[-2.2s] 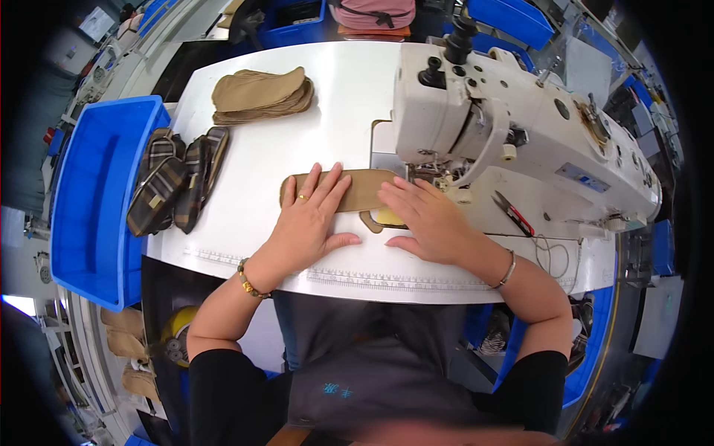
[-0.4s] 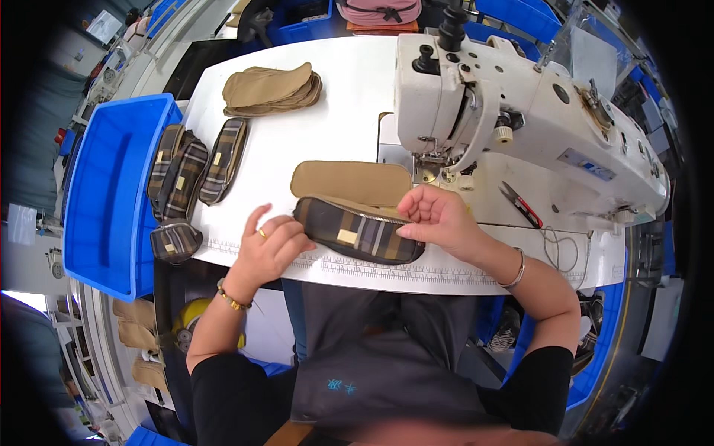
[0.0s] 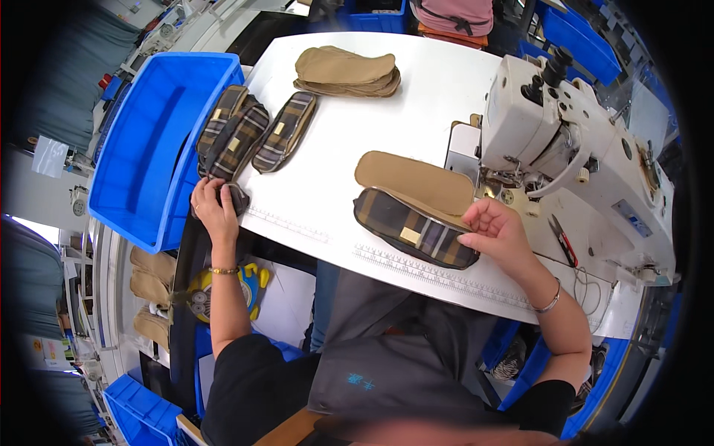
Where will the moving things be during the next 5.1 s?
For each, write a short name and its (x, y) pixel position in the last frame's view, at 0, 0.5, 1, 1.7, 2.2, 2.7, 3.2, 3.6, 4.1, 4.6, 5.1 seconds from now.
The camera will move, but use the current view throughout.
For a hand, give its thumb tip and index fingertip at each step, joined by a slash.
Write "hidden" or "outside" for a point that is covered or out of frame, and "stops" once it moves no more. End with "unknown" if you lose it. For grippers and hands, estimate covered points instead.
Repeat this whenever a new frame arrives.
tan oval fabric panel: (415, 183) (415, 183) (415, 183) (415, 183) (415, 183) (415, 183) (415, 183) (415, 183) (415, 183) (446, 184) (385, 153)
plaid zippered pouch: (415, 230) (413, 230) (407, 230) (404, 261) (408, 261) (406, 265) (415, 273) (416, 278) (408, 286) (388, 222) (397, 199)
plaid zippered pouch: (240, 142) (254, 140) stops
plaid zippered pouch: (231, 200) (204, 199) (236, 161) stops
left hand: (226, 185)/(220, 182) (248, 152)/(235, 158) (338, 115)/(327, 106) (445, 209)/(434, 235) (440, 252)/(435, 241) (442, 255)/(445, 248) (432, 276)/(443, 271) (429, 231)/(429, 245) (421, 256)/(414, 259) (452, 202)/(453, 193) (461, 199)/(456, 193)
right hand: (461, 240)/(465, 222) (459, 242)/(459, 221) (456, 250)/(454, 222) (444, 280)/(439, 265) (440, 267)/(437, 248) (451, 255)/(458, 257) (453, 274)/(463, 273) (447, 278)/(454, 273) (434, 288)/(444, 286) (453, 233)/(462, 215) (462, 243)/(464, 230)

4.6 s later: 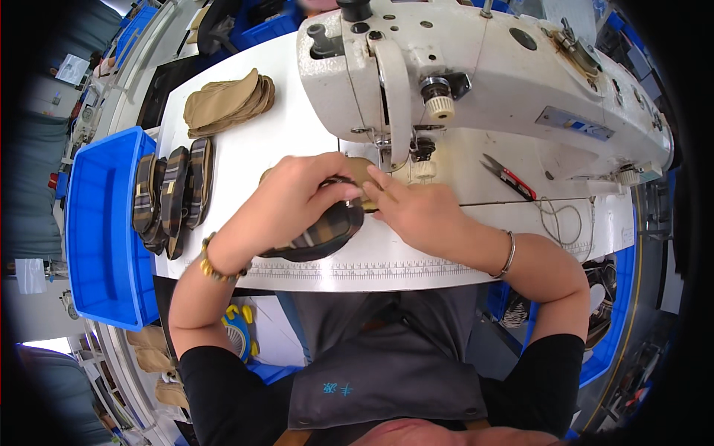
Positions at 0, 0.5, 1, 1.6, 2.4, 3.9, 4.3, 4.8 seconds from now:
tan oval fabric panel: (355, 171) (282, 167) (281, 170) (281, 169) (280, 168) (288, 147) stops
plaid zippered pouch: (318, 229) (320, 199) (318, 206) (320, 207) (319, 206) (322, 174) stops
left hand: (353, 192)/(352, 182) (373, 180)/(368, 175) (374, 182)/(372, 178) (369, 179)/(368, 173) (370, 177)/(368, 171) (367, 140)/(375, 125) (370, 176)/(377, 155) (372, 168)/(377, 153)
right hand: (379, 217)/(381, 196) (393, 223)/(390, 210) (389, 218)/(381, 205) (395, 226)/(381, 208) (395, 228)/(385, 207) (408, 190)/(391, 163) (396, 178)/(394, 169) (409, 186)/(397, 170)

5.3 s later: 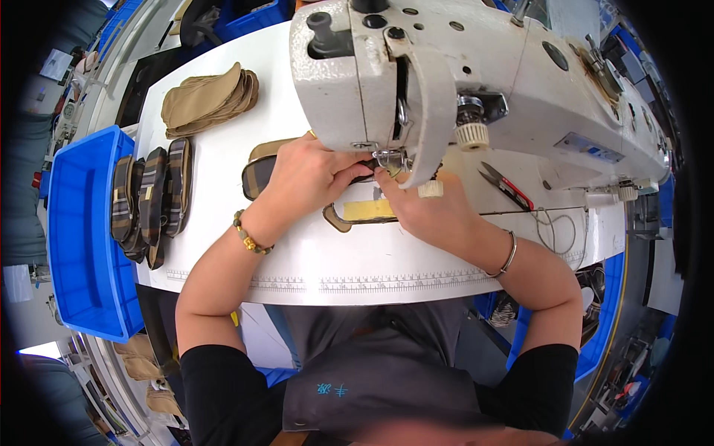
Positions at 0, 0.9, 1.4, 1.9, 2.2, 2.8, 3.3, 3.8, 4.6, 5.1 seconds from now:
tan oval fabric panel: (269, 148) (260, 164) (257, 170) (272, 194) (281, 209) (299, 238) (314, 233) (321, 238) (334, 254) (331, 182)
plaid zippered pouch: (307, 175) (310, 178) (307, 180) (320, 217) (320, 218) (338, 226) (345, 227) (352, 229) (358, 222) (355, 198)
left hand: (364, 171)/(367, 153) (363, 166)/(363, 147) (363, 161)/(363, 140) (357, 168)/(356, 153) (360, 167)/(362, 148) (361, 163)/(359, 140) (355, 158)/(353, 142) (345, 165)/(346, 150) (351, 205)/(373, 179) (351, 269)/(370, 216)
right hand: (405, 198)/(383, 170) (401, 192)/(382, 168) (399, 191)/(381, 167) (398, 200)/(378, 178) (395, 194)/(377, 173) (395, 188)/(381, 170) (398, 197)/(387, 184) (373, 242)/(391, 234) (375, 234)/(391, 225) (391, 261)/(395, 246)

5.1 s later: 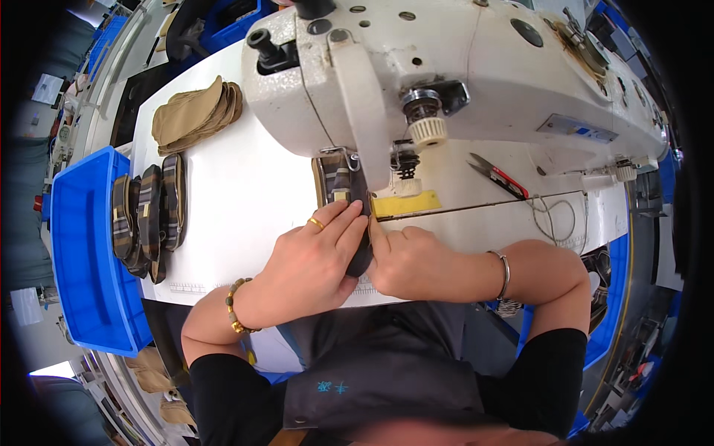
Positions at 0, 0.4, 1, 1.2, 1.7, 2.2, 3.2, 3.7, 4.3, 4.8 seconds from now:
tan oval fabric panel: (319, 186) (318, 187) (317, 182) (315, 169) (309, 163) (355, 220) (311, 161) (310, 161) (309, 166) (311, 169)
plaid zippered pouch: (345, 201) (344, 198) (343, 190) (345, 172) stops
left hand: (345, 271)/(360, 217) (345, 253)/(364, 218) (350, 239)/(366, 210) (348, 218)/(362, 191) (336, 209)/(346, 193) (332, 200)/(343, 189) (350, 208)/(354, 199) (344, 208)/(351, 194) (346, 223)/(365, 201) (349, 224)/(363, 201)
right hand: (386, 260)/(389, 246) (386, 269)/(392, 262) (379, 262)/(386, 255) (373, 242)/(378, 233) (380, 214)/(387, 207) (379, 205)/(381, 201) (379, 227)/(379, 220) (374, 228)/(378, 226) (384, 234)/(379, 224) (384, 235)/(379, 226)

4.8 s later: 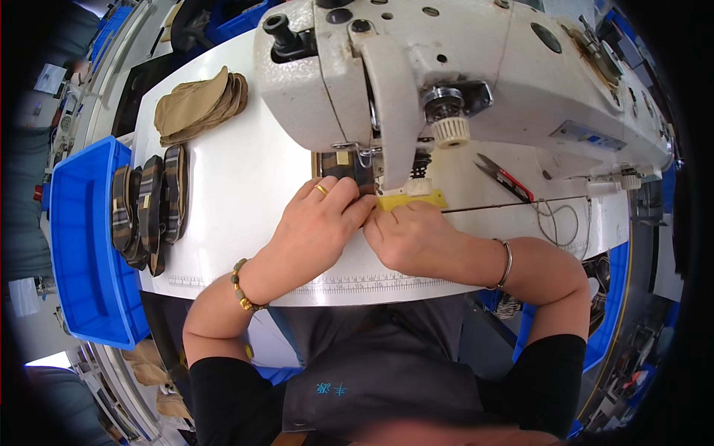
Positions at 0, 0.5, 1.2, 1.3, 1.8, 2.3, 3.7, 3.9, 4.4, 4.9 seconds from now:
tan oval fabric panel: (315, 164) hidden hidden hidden hidden hidden (304, 117) (303, 116) hidden hidden
plaid zippered pouch: (346, 164) (347, 153) (357, 172) (355, 172) (346, 163) (350, 163) (354, 168) (359, 169) (361, 171) (350, 176)
left hand: (352, 221)/(367, 198) (348, 197)/(363, 176) (360, 177)/(360, 170) (359, 178)/(359, 172) (331, 177)/(310, 156) (345, 171)/(323, 151) (358, 171)/(362, 164) (358, 178)/(366, 166) (360, 186)/(362, 169) (356, 169)/(358, 166)
right hand: (387, 233)/(382, 224) (381, 208)/(375, 189) (388, 206)/(379, 183) (386, 184)/(385, 175) (380, 178)/(382, 176) (387, 182)/(388, 181) (379, 187)/(376, 187) (380, 194)/(381, 194) (388, 208)/(384, 198) (394, 198)/(380, 180)

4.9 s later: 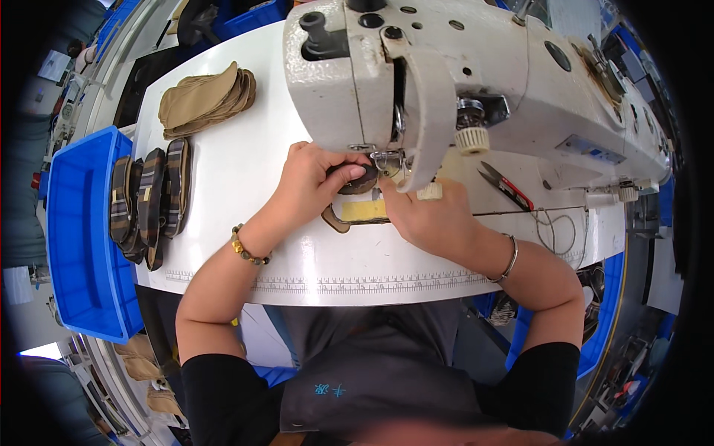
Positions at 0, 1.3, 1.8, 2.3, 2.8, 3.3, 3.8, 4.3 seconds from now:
plaid zippered pouch: (357, 177) (350, 168) (351, 166) (347, 164) (344, 161) (308, 164) stops
left hand: (363, 171)/(364, 168) (361, 165)/(360, 151) (363, 167)/(360, 154) (357, 166)/(360, 150) (353, 160)/(357, 142) (358, 161)/(359, 136) stops
right hand: (398, 201)/(386, 183) (400, 194)/(385, 170) (395, 194)/(381, 171) (396, 201)/(391, 193) (396, 205)/(400, 201) (385, 212)/(372, 194) (393, 207)/(375, 182) (394, 201)/(374, 181)

